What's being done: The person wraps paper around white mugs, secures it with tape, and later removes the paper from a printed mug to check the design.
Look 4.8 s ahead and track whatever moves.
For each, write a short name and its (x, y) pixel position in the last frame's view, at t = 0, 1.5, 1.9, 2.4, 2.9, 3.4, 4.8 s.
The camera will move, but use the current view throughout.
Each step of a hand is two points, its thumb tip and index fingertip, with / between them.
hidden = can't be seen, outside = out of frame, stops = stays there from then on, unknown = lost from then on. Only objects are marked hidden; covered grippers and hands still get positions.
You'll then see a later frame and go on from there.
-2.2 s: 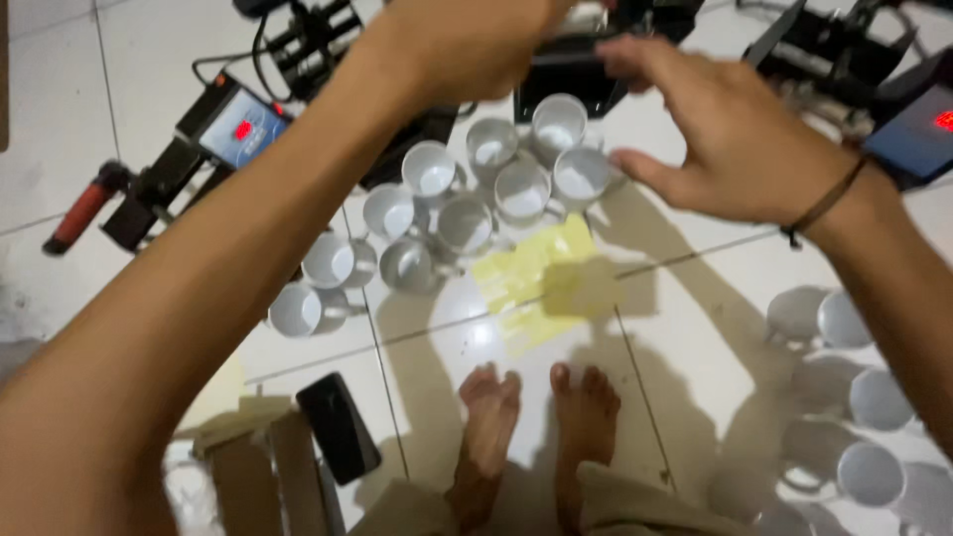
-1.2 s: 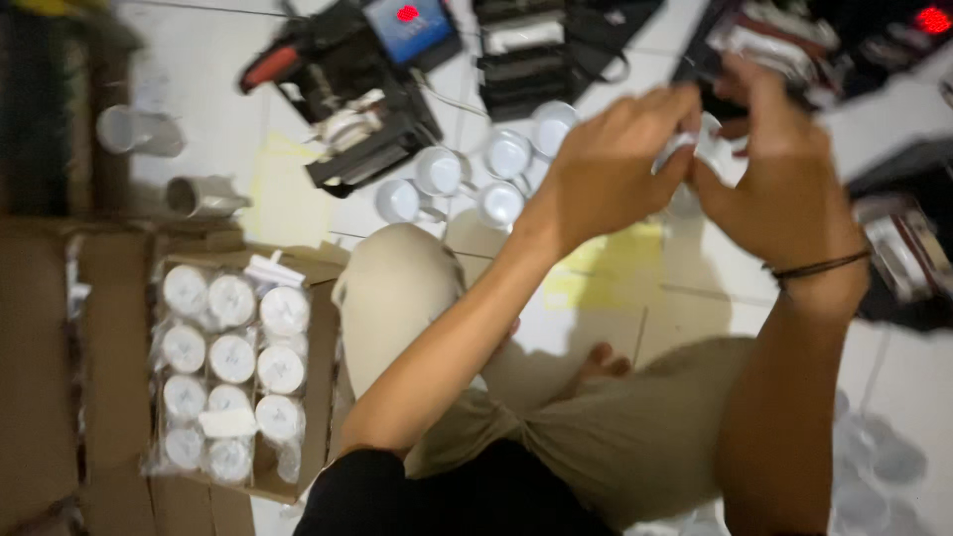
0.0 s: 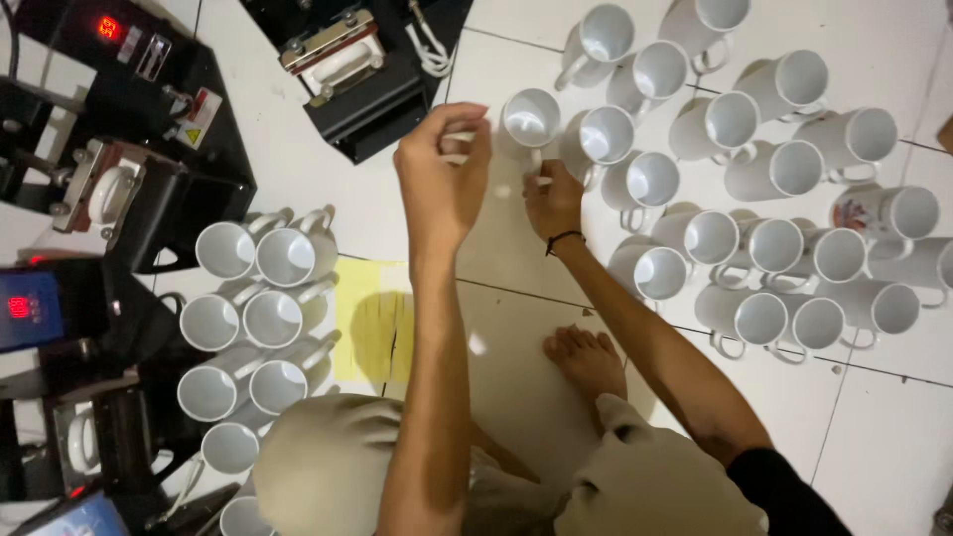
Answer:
white mug with printed design: (529, 127) (511, 179) (526, 172) (514, 164) (510, 147) (539, 150) (527, 310)
printed transfer paper strip: (521, 144) (504, 198) (518, 193) (505, 182) (494, 164) (424, 163) (379, 307)
left hand: (484, 136)/(490, 124) (500, 228)/(487, 272) (543, 209)/(481, 245) (540, 197)/(511, 211) (479, 212)/(482, 224) (351, 198)/(353, 214) (12, 443)/(43, 392)
right hand: (530, 178)/(533, 179) (561, 177)/(577, 202) (575, 178)/(587, 203) (559, 175)/(569, 200) (565, 150)/(573, 185) (620, 122)/(618, 181) (584, 289)/(567, 252)

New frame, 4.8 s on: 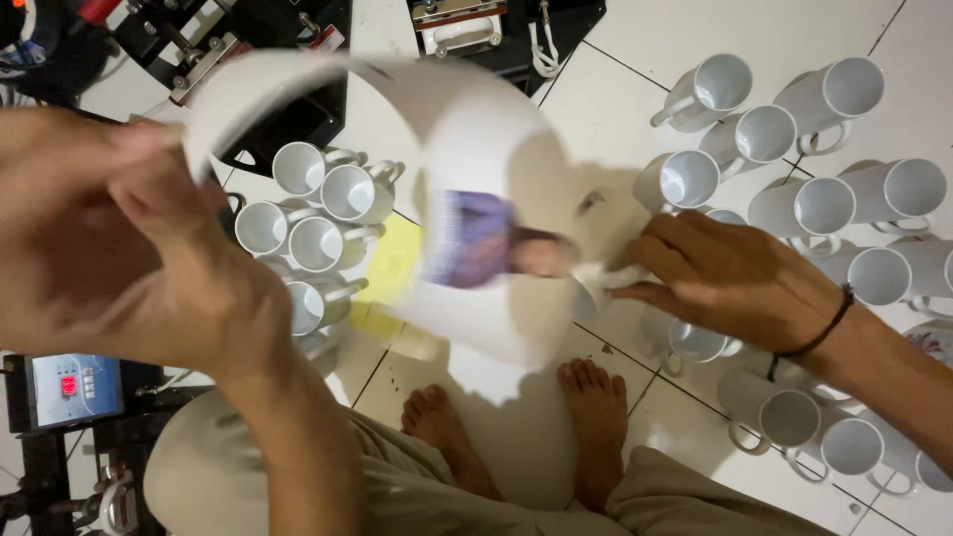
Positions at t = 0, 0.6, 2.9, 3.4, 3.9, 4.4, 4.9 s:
white mug with printed design: (573, 290) outside (751, 226) (628, 147) (658, 145) (604, 163) (604, 181)
printed transfer paper strip: (454, 201) (478, 181) (490, 138) (480, 158) (483, 155) (479, 181) (503, 195)
left hand: (135, 154)/(163, 142) (319, 86)/(320, 100) (414, 93)/(421, 94) (417, 110)/(426, 115) (421, 112)/(429, 118) (425, 145)/(432, 142) (458, 201)/(478, 178)
right hand: (632, 299)/(628, 256) (877, 192)/(857, 214) (585, 383)/(582, 355) (776, 81)/(732, 169) (829, 77)/(766, 174) (636, 158)/(662, 181) (617, 218)/(612, 228)

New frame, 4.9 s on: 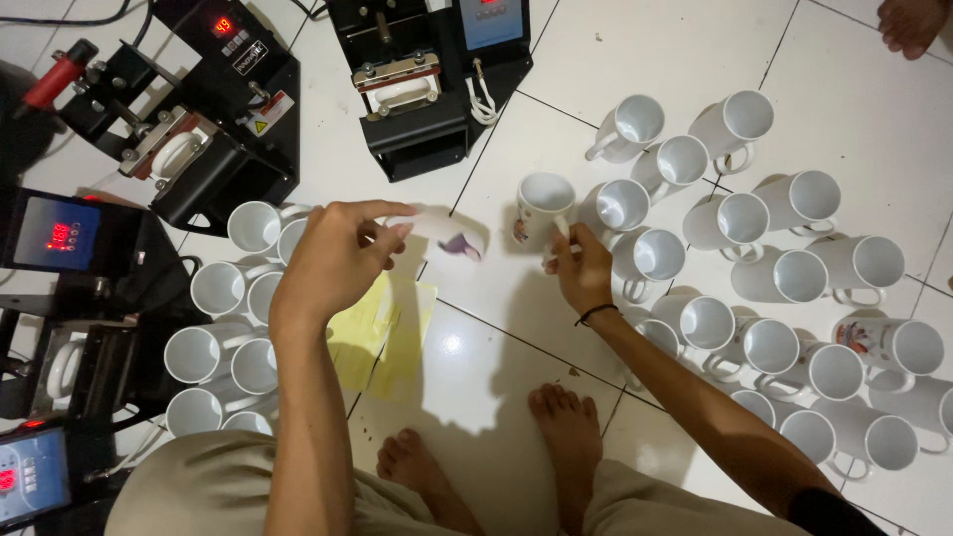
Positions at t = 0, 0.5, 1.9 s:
printed transfer paper strip: (444, 235) (425, 268) outside
left hand: (401, 244)/(419, 221) (409, 275)/(430, 253) outside
right hand: (560, 246)/(557, 255) (552, 254)/(552, 259) outside/(123, 521)

